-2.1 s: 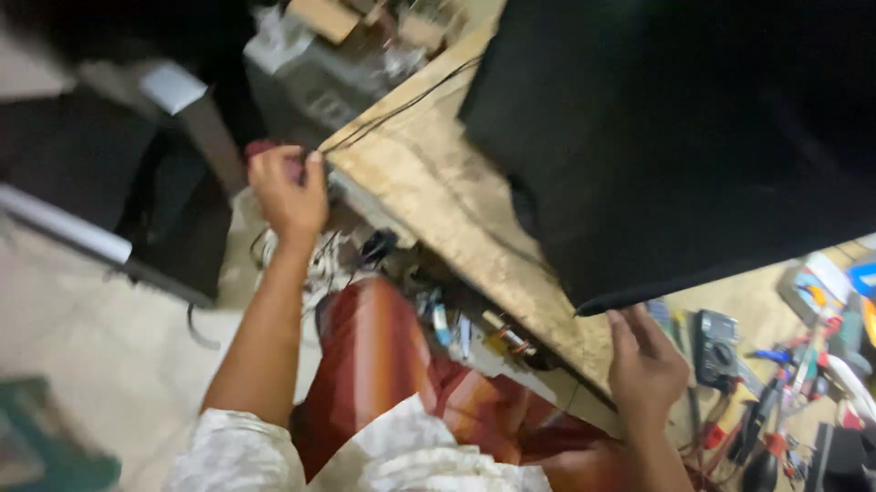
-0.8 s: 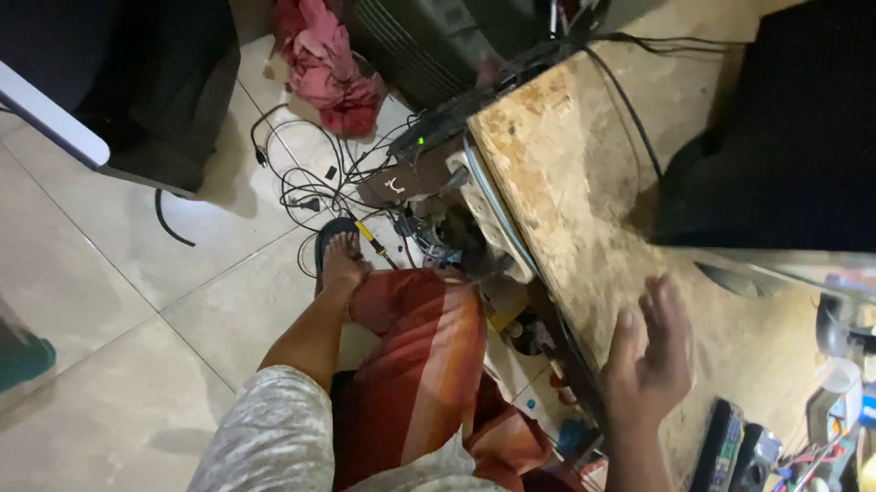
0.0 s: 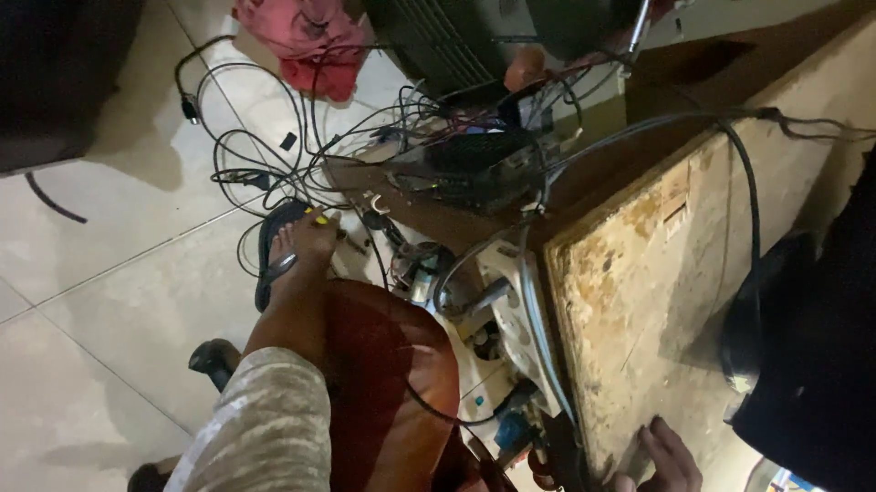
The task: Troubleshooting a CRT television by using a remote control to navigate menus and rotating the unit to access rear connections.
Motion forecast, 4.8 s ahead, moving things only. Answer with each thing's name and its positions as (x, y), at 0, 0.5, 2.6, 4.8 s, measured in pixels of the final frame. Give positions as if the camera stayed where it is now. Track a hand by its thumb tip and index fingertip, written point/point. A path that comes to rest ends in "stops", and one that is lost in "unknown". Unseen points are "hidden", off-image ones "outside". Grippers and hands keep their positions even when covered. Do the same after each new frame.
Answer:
yellow-handled soldering iron with black cord: (322, 219) (311, 201) hidden hidden
left hand: (337, 219)/(324, 214) (295, 191)/(275, 189) unknown
right hand: (615, 470)/(647, 438) (644, 473)/(670, 437) unknown

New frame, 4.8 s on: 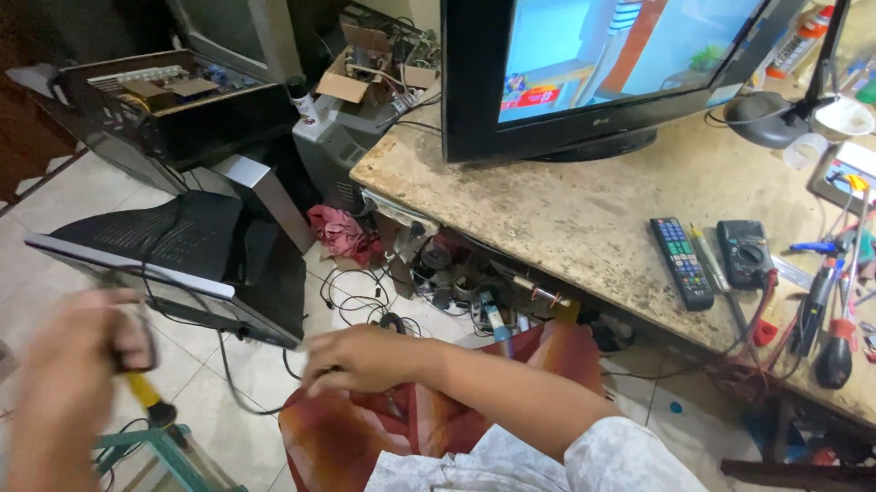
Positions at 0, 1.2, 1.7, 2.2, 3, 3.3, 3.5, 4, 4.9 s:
yellow-handled soldering iron with black cord: (141, 385) (287, 321) (302, 316) (329, 297) (333, 227) (342, 218) stops
left hand: (88, 295)/(127, 297) (296, 261)/(309, 277) (342, 252)/(352, 289) (354, 274)/(354, 300) (388, 251)/(386, 241) (391, 233)/(389, 222) (393, 229)/(391, 219) (392, 224)/(388, 214) (389, 220)/(386, 215)
right hand: (318, 385)/(311, 385) (348, 363)/(343, 364) (351, 273)/(347, 265) (361, 306)/(361, 288) (382, 259)/(380, 257) (398, 238)/(397, 238) stops

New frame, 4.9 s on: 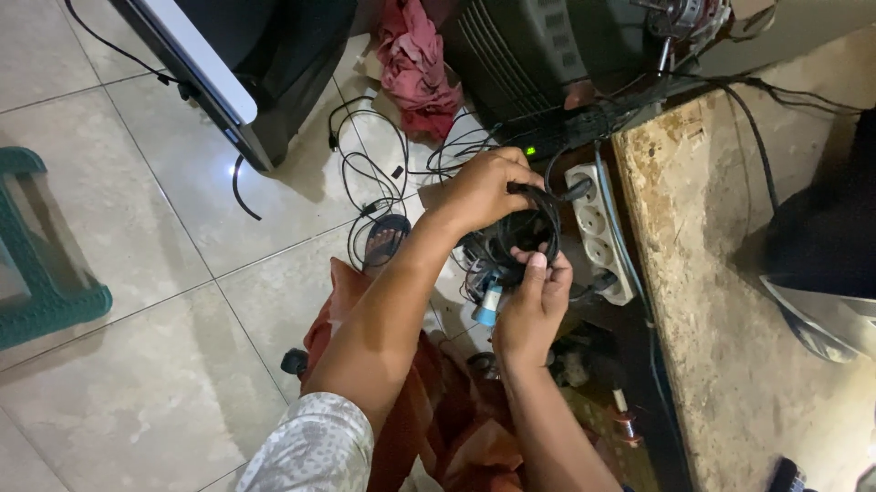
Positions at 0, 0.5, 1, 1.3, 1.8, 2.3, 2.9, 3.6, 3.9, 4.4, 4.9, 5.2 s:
yellow-handled soldering iron with black cord: (530, 225) (518, 205) (529, 202) (531, 205) (528, 199) (528, 198) (509, 209) (504, 197) stops
black power cable with plug: (370, 194) (370, 194) (370, 194) (370, 194) (370, 194) (370, 194) (370, 194) (375, 204) (373, 208) (400, 309) hidden hidden
left hand: (534, 204)/(535, 190) (514, 195)/(519, 179) (515, 184)/(523, 173) (512, 188)/(521, 176) (525, 182)/(524, 168) (525, 187)/(517, 182) (481, 197)/(475, 192) (354, 286)/(356, 268) (365, 279)/(358, 278) (341, 260)/(333, 254) unknown
right hand: (544, 259)/(543, 247) (529, 226)/(526, 222) (532, 223)/(529, 223) (526, 225)/(527, 224) (528, 222)/(522, 225) (534, 221)/(514, 221) (501, 231)/(507, 233) (472, 397)/(468, 379) (480, 414)/(474, 394) (488, 447)/(481, 422) outside outside

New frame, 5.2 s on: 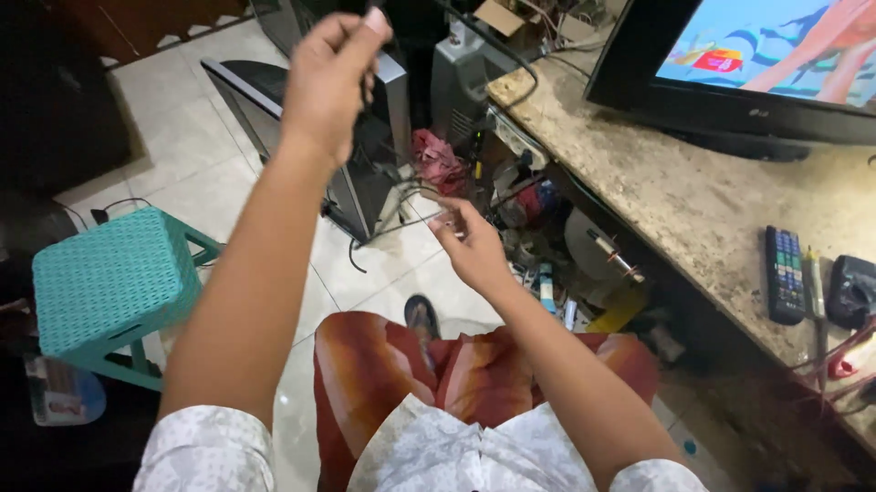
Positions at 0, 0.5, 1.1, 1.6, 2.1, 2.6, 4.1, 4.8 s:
black power cable with plug: (390, 157) (425, 252) (423, 231) (360, 240) (341, 284) (329, 333) (326, 333) (355, 303)
left hand: (374, 26)/(386, 40) (410, 141)/(418, 152) (444, 184)/(457, 205) (362, 93)/(435, 107) (317, 163)/(391, 179) (260, 215)/(369, 241) (291, 296)/(311, 282) (337, 321)/(369, 334)
right hand: (436, 230)/(441, 203) (417, 248)/(422, 239) (475, 185)/(488, 163) (395, 323)/(407, 289) (380, 363)/(363, 317) (375, 349)/(365, 348) (385, 359)/(388, 357) (421, 239)/(435, 237)

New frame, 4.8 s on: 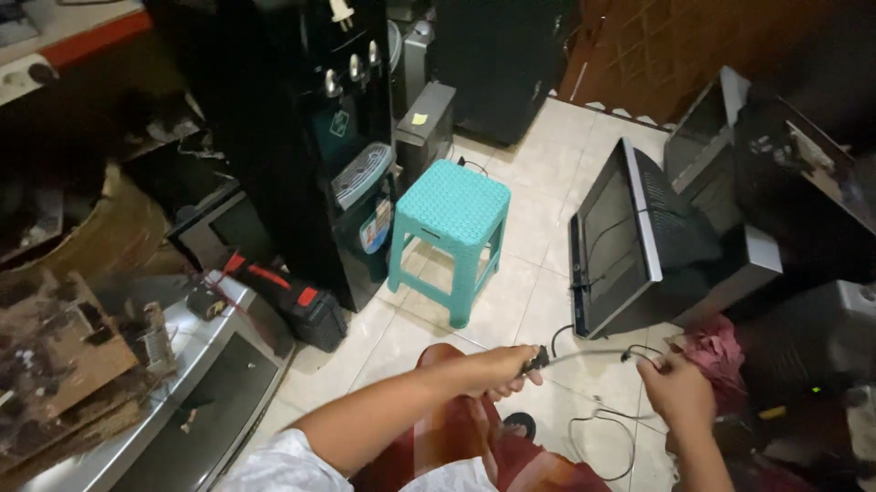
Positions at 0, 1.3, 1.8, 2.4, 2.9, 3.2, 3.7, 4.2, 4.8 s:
black power cable with plug: (568, 359) (571, 349) (601, 391) (639, 422) (661, 396) (651, 407) (655, 410) (636, 459) (667, 434)
left hand: (532, 353)/(539, 386) (570, 316)/(563, 329) (612, 339)/(618, 375) (635, 443)/(604, 438) (687, 345)/(678, 376) (697, 362)/(663, 383) (672, 363)/(665, 405) (666, 454)/(633, 463) (691, 405)/(679, 420)
right hand: (641, 366)/(651, 376) (576, 404)/(563, 378) (596, 434)/(589, 410) (697, 472)/(705, 482) (632, 468)/(643, 445) outside (674, 483)/(665, 457) outside outside/(636, 486)

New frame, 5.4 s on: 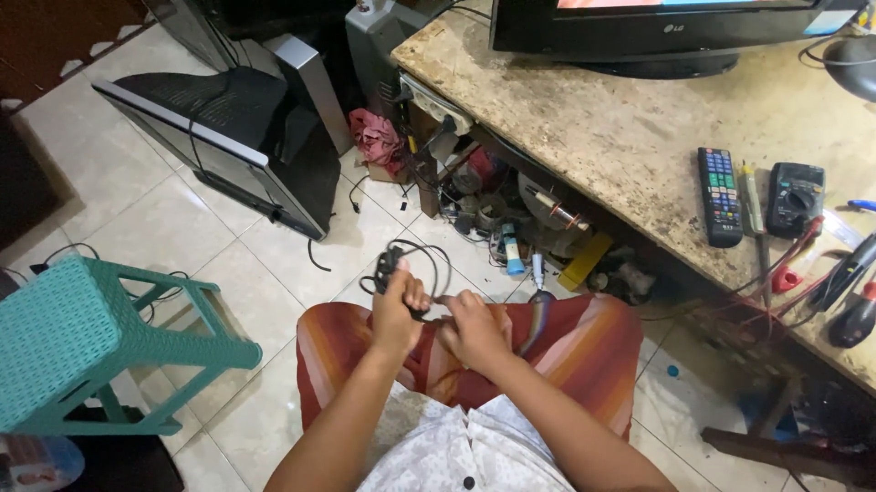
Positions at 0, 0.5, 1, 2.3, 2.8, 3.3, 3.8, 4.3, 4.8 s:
black power cable with plug: (409, 275) (424, 270) (449, 283) (466, 281) (446, 289) (465, 301) (459, 300) (462, 302) (468, 313)
left hand: (401, 260)/(401, 294) (386, 247)/(398, 282) (410, 254)/(415, 292) (459, 274)/(453, 300) (414, 269)/(420, 303) (449, 277)/(442, 314) (436, 274)/(438, 307) (451, 307)/(443, 296) (469, 330)/(468, 308)
right hand: (443, 329)/(439, 309) (439, 306)/(425, 300) (456, 309)/(455, 304) (490, 284)/(496, 292) (535, 266)/(520, 272) (493, 286)/(481, 299) (496, 278)/(482, 291) (489, 285)/(483, 270) (478, 297)/(490, 267)

